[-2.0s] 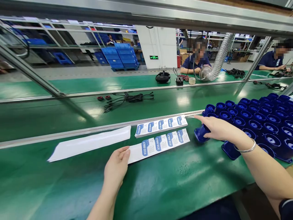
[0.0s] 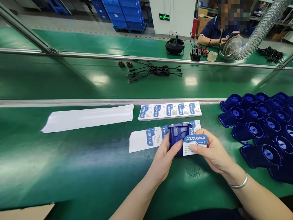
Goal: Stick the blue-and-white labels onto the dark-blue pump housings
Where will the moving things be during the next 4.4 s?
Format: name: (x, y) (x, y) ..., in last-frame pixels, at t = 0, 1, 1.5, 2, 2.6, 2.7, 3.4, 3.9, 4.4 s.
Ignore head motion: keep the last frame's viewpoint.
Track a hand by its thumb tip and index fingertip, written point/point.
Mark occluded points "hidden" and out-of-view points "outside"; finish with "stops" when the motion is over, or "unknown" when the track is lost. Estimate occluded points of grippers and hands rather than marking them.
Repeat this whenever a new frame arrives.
left hand: (183, 138)/(181, 126) (182, 140)/(179, 128) (182, 139)/(179, 128) (187, 143)/(181, 128) (189, 145)/(181, 130) (189, 144)/(181, 130) (184, 138)/(178, 127) (181, 141)/(178, 126) (180, 139)/(175, 126)
right hand: (191, 148)/(196, 141) (191, 146)/(194, 140) (191, 146)/(194, 141) (190, 146)/(194, 141) (191, 146)/(193, 140) (191, 146)/(193, 140) (188, 147)/(191, 142) (195, 142)/(195, 138) (199, 139)/(207, 148)

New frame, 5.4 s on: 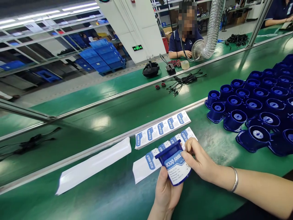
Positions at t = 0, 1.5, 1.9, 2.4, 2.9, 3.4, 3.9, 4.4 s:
dark-blue pump housing: (175, 163) (188, 156) (184, 158) (182, 157) (178, 169) (181, 161) (176, 171) (180, 164)
blue-and-white label: (177, 168) (187, 157) (184, 160) (182, 158) (179, 170) (182, 161) (177, 174) (181, 166)
left hand: (161, 164)/(170, 151) (199, 175)/(186, 143) (181, 153)/(184, 146) (195, 165)/(182, 146) (177, 154)/(181, 150) (194, 163)/(182, 147) (178, 155)/(181, 151) (195, 165)/(183, 149)
right hand: (182, 156)/(190, 156) (189, 136)/(188, 130) (187, 143)/(185, 133) (189, 141)/(184, 132) (189, 166)/(178, 150) (191, 152)/(182, 140) (187, 170)/(175, 154) (188, 158)/(179, 143)

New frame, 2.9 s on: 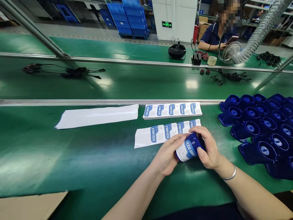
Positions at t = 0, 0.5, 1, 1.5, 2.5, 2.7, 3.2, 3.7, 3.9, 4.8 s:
dark-blue pump housing: (189, 147) (191, 142) (188, 149) (190, 144) (194, 141) (194, 140) (184, 137) (93, 144) (78, 144) (56, 145)
blue-and-white label: (186, 150) (188, 144) (184, 152) (187, 147) (191, 142) (190, 141) (185, 131) hidden hidden hidden
blue-and-white label: (157, 134) (157, 134) (157, 134) (157, 134) (157, 134) (157, 134) (157, 134) (157, 134) (157, 134) (156, 140)
left hand: (187, 136)/(190, 135) (199, 150)/(190, 132) (189, 137)/(189, 136) (198, 152)/(191, 135) (202, 164)/(194, 132) (199, 156)/(194, 133) (186, 143)/(176, 126) (96, 136)/(74, 136) (79, 140)/(51, 138) (163, 157)/(148, 131)
right hand: (198, 150)/(193, 131) (202, 139)/(196, 125) (195, 153)/(190, 134) (198, 143)/(195, 126) (203, 126)/(196, 120) (203, 127)/(197, 120) (204, 128)/(195, 122) (194, 133)/(191, 129) (193, 134)/(191, 131) (160, 133)/(158, 132)

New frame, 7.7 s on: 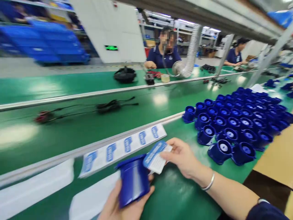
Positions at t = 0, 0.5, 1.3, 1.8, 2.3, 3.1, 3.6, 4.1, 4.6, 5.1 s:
dark-blue pump housing: (134, 180) (136, 181) (143, 180) (147, 178) (148, 178) (148, 178) stops
blue-and-white label: (157, 156) (158, 169) (155, 183) (154, 181) (154, 180) stops
left hand: (122, 181)/(134, 167) (128, 181)/(132, 166) (138, 182)/(135, 163) (140, 183)/(136, 164) (142, 184)/(139, 165) (142, 183)/(140, 165) (147, 184)/(139, 164) (147, 185)/(140, 165) (146, 183)/(137, 165) (148, 182)/(141, 165)
right hand: (158, 159)/(163, 150) (157, 173)/(164, 166) (153, 188)/(162, 181) (150, 185)/(157, 178) (150, 186)/(158, 178) (151, 184)/(158, 178) (149, 185)/(158, 178) (150, 185)/(156, 177) (149, 185)/(155, 177) (150, 181)/(155, 178)

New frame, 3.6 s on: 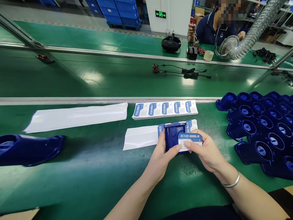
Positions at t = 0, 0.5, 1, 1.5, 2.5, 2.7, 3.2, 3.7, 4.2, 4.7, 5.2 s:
dark-blue pump housing: (175, 138) (175, 138) (175, 139) (176, 138) (172, 138) (172, 141) (174, 147) (187, 149) (186, 145) (187, 143) (187, 147)
blue-and-white label: (190, 142) (190, 141) (190, 141) (188, 141) (184, 144) (182, 148) (176, 153) (184, 151) (183, 146) (184, 142) (183, 151)
left hand: (182, 141)/(173, 124) (182, 142)/(174, 125) (182, 140)/(172, 124) (182, 140)/(175, 126) (176, 142)/(173, 128) (172, 148)/(173, 133) (161, 149)/(170, 138) (180, 138)/(196, 150) (179, 135)/(186, 135) (195, 158)/(182, 133) (181, 139)/(183, 135)
right hand: (185, 143)/(189, 142) (185, 143)/(188, 140) (185, 143)/(187, 139) (187, 140)/(187, 140) (196, 138)/(203, 151) (195, 141)/(203, 154) (189, 141)/(195, 146) (196, 134)/(184, 127) (191, 133)/(189, 122) (195, 128)/(191, 120) (195, 147)/(187, 127)

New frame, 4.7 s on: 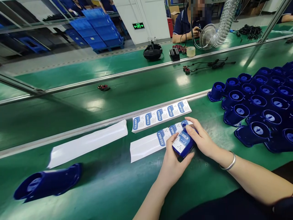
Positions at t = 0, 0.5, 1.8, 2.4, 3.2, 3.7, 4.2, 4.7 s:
dark-blue pump housing: (185, 141) (182, 146) (177, 149) (180, 145) (181, 146) (184, 141) (181, 144) (179, 146)
blue-and-white label: (182, 142) (179, 150) (173, 151) (177, 147) (176, 147) (182, 143) (179, 148) (176, 151)
left hand: (194, 153)/(179, 134) (176, 140)/(179, 135) (185, 147)/(180, 137) (192, 149)/(180, 136) (185, 144)/(183, 136) (193, 157)/(182, 132) (186, 151)/(176, 131) (186, 152)/(167, 129)
right hand: (187, 126)/(185, 119) (186, 144)/(177, 127) (186, 151)/(175, 136) (186, 142)/(178, 126) (183, 143)/(175, 129) (195, 131)/(184, 121) (194, 145)/(182, 125) (191, 150)/(183, 129)

